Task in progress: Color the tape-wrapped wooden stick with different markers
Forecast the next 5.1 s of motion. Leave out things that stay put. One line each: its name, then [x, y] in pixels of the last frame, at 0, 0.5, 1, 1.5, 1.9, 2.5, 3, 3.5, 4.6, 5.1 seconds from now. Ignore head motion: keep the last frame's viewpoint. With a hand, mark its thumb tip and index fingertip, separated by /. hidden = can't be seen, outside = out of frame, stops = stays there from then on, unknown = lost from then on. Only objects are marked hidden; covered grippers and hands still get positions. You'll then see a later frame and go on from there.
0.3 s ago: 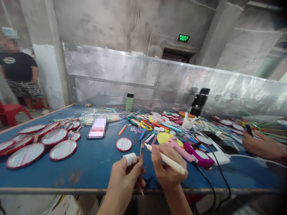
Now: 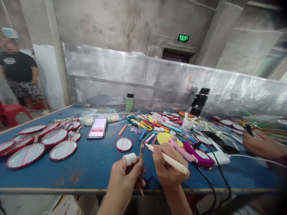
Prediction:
cream marker pen: [167, 159] [165, 158] [162, 158] [163, 158] [165, 157] [163, 154] [166, 154] stops

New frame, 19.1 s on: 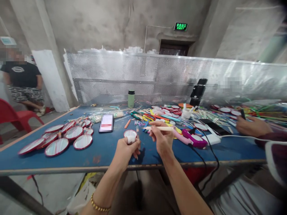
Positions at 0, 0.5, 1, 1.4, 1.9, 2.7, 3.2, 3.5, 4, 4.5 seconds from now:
cream marker pen: [159, 128] [160, 134] [154, 137] stops
left hand: [144, 140]/[141, 143] [144, 142]/[141, 146] [144, 144]/[140, 148] stops
right hand: [152, 125]/[150, 125] [152, 131]/[149, 130] [148, 135]/[146, 134] [147, 135]/[144, 135] [148, 134]/[145, 136] [147, 134]/[145, 135] stops

